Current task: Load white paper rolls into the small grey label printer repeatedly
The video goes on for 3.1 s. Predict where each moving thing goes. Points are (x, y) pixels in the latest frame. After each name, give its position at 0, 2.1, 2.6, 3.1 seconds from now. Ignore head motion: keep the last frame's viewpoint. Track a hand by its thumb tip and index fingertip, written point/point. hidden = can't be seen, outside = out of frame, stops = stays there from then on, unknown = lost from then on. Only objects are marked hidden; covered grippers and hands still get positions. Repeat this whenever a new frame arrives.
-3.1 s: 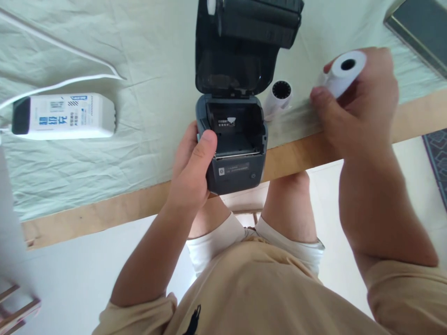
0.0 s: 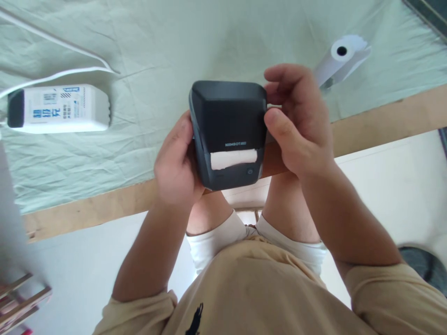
white paper roll with narrow core: (337, 61) (337, 61) (385, 25) (229, 124)
left hand: (184, 108)/(209, 120) (175, 96)/(224, 116) (186, 96)/(227, 112) (169, 106)/(228, 113)

